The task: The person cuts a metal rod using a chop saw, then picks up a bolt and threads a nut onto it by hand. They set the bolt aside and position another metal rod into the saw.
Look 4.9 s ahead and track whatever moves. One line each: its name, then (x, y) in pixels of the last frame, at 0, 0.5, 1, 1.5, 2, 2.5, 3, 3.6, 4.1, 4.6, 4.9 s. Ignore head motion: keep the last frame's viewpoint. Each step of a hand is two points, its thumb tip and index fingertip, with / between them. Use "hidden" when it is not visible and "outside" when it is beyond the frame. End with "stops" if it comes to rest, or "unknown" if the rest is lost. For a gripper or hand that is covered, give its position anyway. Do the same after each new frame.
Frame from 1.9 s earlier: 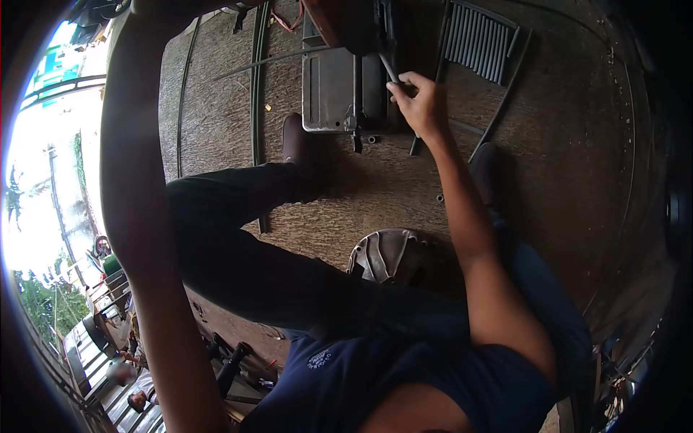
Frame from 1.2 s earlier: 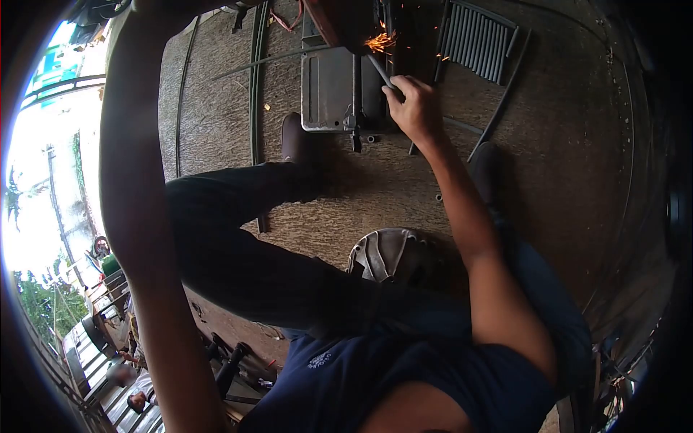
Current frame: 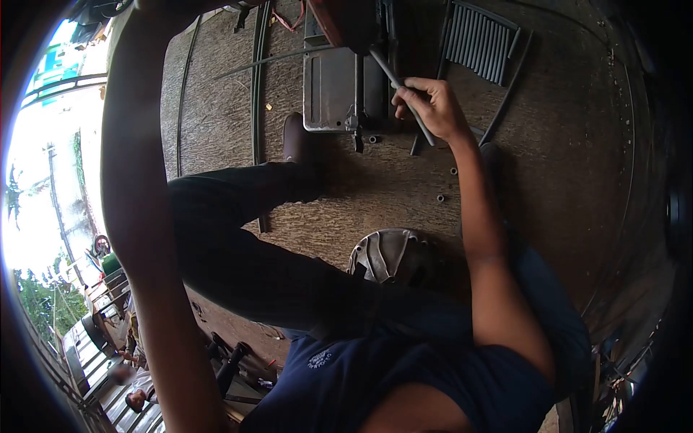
threaded metal rod: (405, 95) (406, 94) (424, 82) (431, 47) (432, 45) (434, 47) (423, 65) (427, 78) (418, 85) (412, 87) (410, 90)
right hand: (399, 90)/(395, 96) (395, 82)/(397, 88) (412, 71)/(411, 84) (406, 42)/(408, 38) (404, 42)/(408, 37) (403, 44)/(408, 39) (412, 64)/(418, 64) (412, 71)/(418, 66) (399, 73)/(406, 72) (395, 77)/(399, 69) (393, 79)/(397, 73)

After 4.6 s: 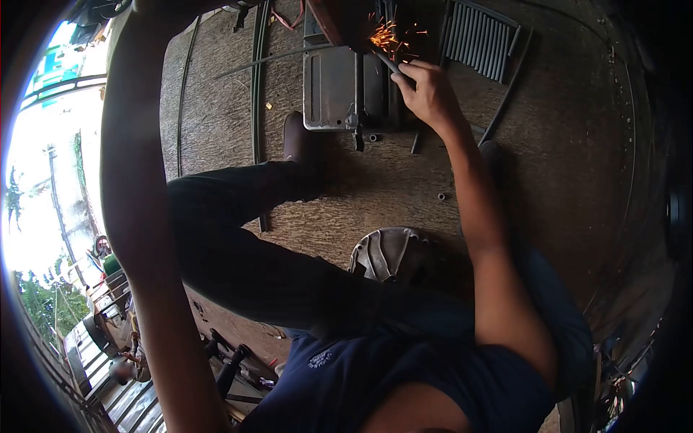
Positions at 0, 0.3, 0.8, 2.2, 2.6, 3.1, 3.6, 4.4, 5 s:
right hand: (396, 75)/(400, 67) (394, 77)/(397, 72) (392, 81)/(395, 87) (399, 76)/(390, 87) (395, 74)/(401, 67) (389, 86)/(387, 81) (389, 77)/(387, 66) stops

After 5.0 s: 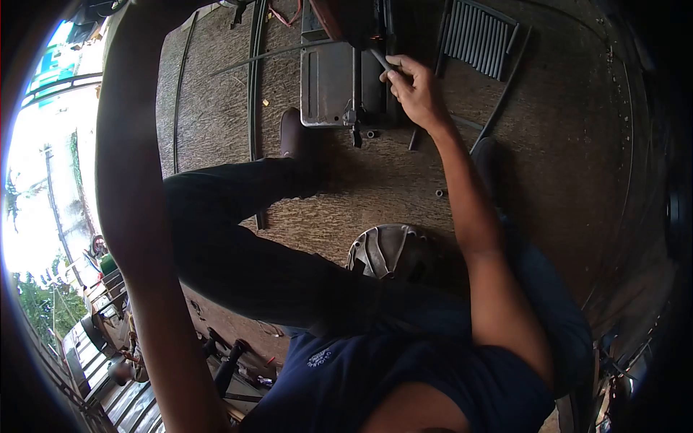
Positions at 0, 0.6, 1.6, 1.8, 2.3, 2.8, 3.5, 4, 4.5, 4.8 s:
right hand: (388, 73)/(387, 60) (394, 70)/(389, 57) (391, 74)/(387, 61) (389, 72)/(384, 60) (386, 69)/(382, 71) (382, 71)/(377, 79) (381, 70)/(377, 70) (380, 72)/(374, 78) (388, 67)/(375, 67) (383, 69)/(375, 72)

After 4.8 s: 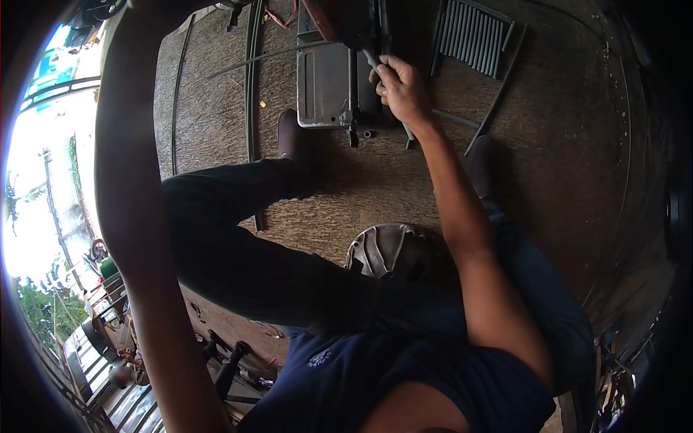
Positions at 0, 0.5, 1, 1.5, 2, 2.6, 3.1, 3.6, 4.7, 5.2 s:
threaded metal rod: (390, 94) (389, 95) (388, 94) (415, 66) (427, 41) (412, 73) (427, 70) (482, 37) (499, 30) (501, 25)
chop saw with red blade guard: (340, 24) (339, 23) (340, 18) (333, 18) (339, 17) (330, 12) outside outside (282, 8) (282, 8)
left hand: outside outside outside outside outside outside outside outside (385, 2)/outside outside
right hand: (378, 68)/(370, 71) (373, 69)/(370, 79) (377, 67)/(365, 75) (397, 55)/(392, 56) (394, 37)/(393, 33) (400, 74)/(386, 77) (417, 57)/(403, 52) (495, 9)/(499, 17) (550, 55)/(539, 42) (592, 97)/(586, 76)

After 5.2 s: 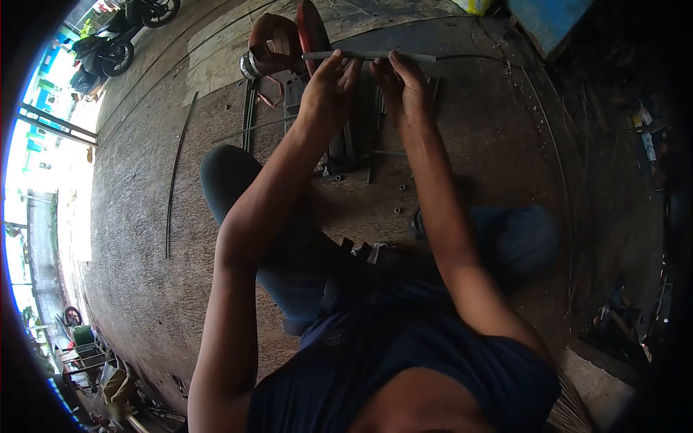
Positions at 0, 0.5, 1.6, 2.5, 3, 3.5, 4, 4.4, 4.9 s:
threaded metal rod: (369, 55) (333, 67) (301, 66) (303, 74) (287, 63) (278, 60) stops
small metal nut: (402, 187) (402, 187) (392, 48) (346, 82) (366, 60) (357, 53) (342, 59) stops
left hand: (334, 52)/(340, 54) (289, 70)/(298, 62) (263, 68)/(272, 62) (313, 78)/(322, 75) (275, 63)/(284, 57) (262, 61)/(272, 55) stops
right hand: (393, 58)/(394, 55) (409, 126)/(407, 126) (395, 53)/(389, 42) (345, 97)/(343, 93) (371, 64)/(362, 66) (366, 60)/(361, 53) (344, 71)/(348, 51) (344, 70)/(348, 53) (343, 70)/(344, 62)

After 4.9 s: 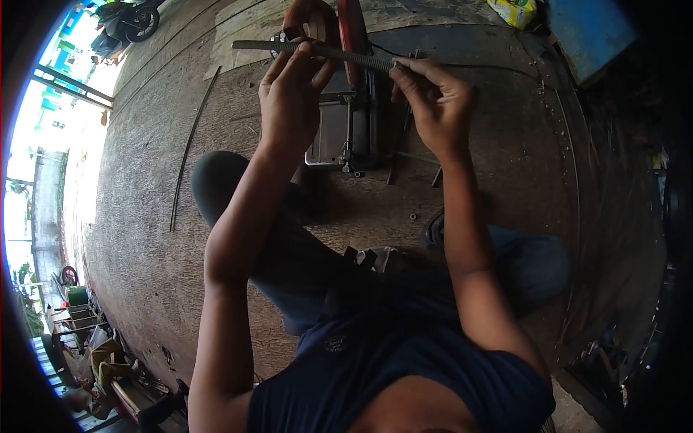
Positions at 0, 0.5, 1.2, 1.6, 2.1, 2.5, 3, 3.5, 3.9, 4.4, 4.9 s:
threaded metal rod: (314, 50) (309, 48) (313, 48) (310, 48) (309, 48) (310, 49) (316, 54) (318, 57) (318, 55) (299, 49) (304, 51)
small metal nut: (395, 67) (402, 65) (393, 66) (388, 68) (387, 67) (390, 70) (393, 79) (390, 70) (395, 76) (406, 76) (407, 178)
left hand: (304, 48)/(311, 43) (293, 44)/(302, 39) (300, 45)/(309, 40) (298, 44)/(308, 40) (295, 44)/(306, 39) (298, 45)/(309, 41) (307, 46)/(319, 46) (303, 52)/(316, 46) (307, 52)/(319, 46) (281, 46)/(292, 39) (286, 46)/(296, 42)
right hand: (394, 75)/(394, 65) (399, 72)/(404, 55) (389, 75)/(392, 61) (384, 75)/(388, 68) (383, 79)/(389, 57) (384, 74)/(386, 72) (398, 65)/(390, 94) (382, 74)/(384, 89) (397, 62)/(380, 97) (406, 73)/(407, 91) (406, 168)/(415, 174)

